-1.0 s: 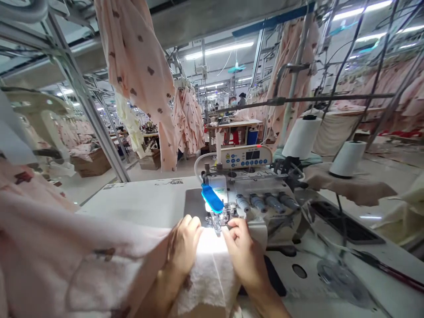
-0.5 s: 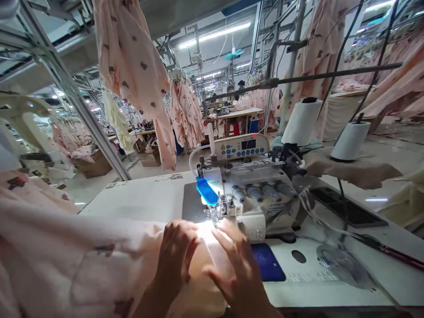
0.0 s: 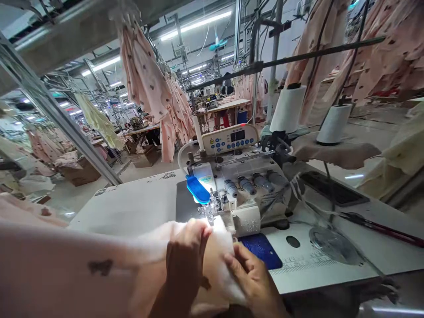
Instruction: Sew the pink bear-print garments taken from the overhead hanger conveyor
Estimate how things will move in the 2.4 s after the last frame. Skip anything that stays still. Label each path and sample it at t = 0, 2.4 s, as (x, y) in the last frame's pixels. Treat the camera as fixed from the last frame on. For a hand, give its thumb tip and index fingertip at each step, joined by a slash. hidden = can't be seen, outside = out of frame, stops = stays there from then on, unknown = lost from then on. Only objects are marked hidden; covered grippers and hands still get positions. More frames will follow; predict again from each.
pink bear-print garment: (109, 265) (118, 281)
left hand: (203, 228)/(203, 240) (214, 299)/(220, 276)
right hand: (222, 249)/(220, 256) (249, 297)/(234, 303)

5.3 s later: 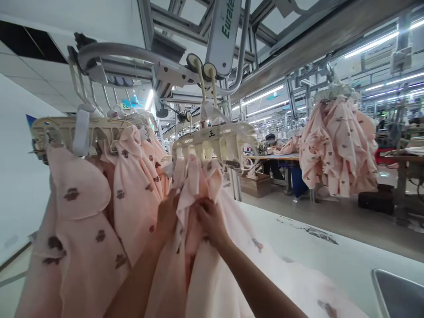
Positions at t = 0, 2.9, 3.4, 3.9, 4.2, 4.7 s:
pink bear-print garment: (212, 252) (242, 273) (211, 277) (259, 302) (268, 297) outside
left hand: (179, 199)/(180, 199) outside unknown
right hand: (195, 209)/(190, 209) outside outside unknown

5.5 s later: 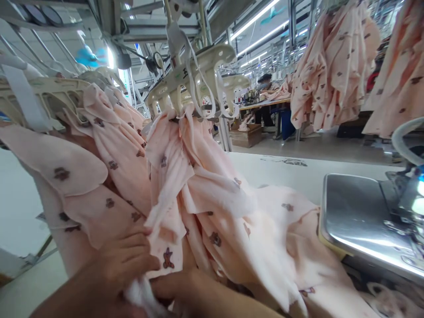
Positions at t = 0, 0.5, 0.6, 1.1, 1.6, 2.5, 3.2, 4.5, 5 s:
pink bear-print garment: (215, 221) (218, 211) (218, 209) (221, 198) (229, 184) (256, 191) (270, 197) (274, 208) (278, 213)

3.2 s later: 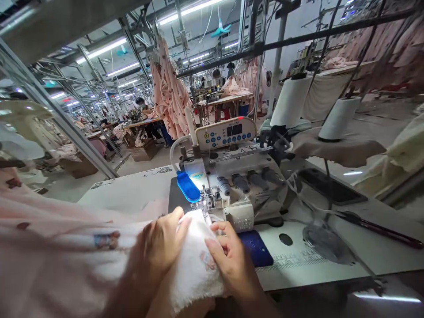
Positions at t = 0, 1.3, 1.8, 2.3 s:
pink bear-print garment: (99, 261) (109, 271) (109, 278) (98, 279)
left hand: (184, 216)/(179, 229) (205, 286)/(215, 276) (212, 317)/(217, 310) (211, 302)/(212, 276)
right hand: (208, 237)/(209, 235) (206, 273)/(206, 275) (228, 316)/outside (234, 294)/(221, 303)

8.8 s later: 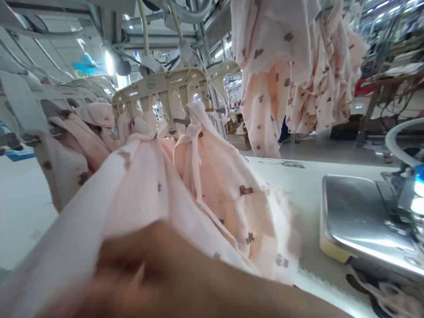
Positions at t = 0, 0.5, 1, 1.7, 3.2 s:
pink bear-print garment: hidden (129, 220) (203, 199) (246, 193) (272, 194)

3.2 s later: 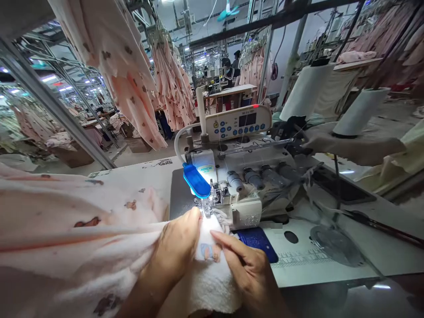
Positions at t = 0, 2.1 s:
pink bear-print garment: (99, 247) (85, 275)
left hand: (196, 221)/(196, 231) (210, 295)/(219, 268)

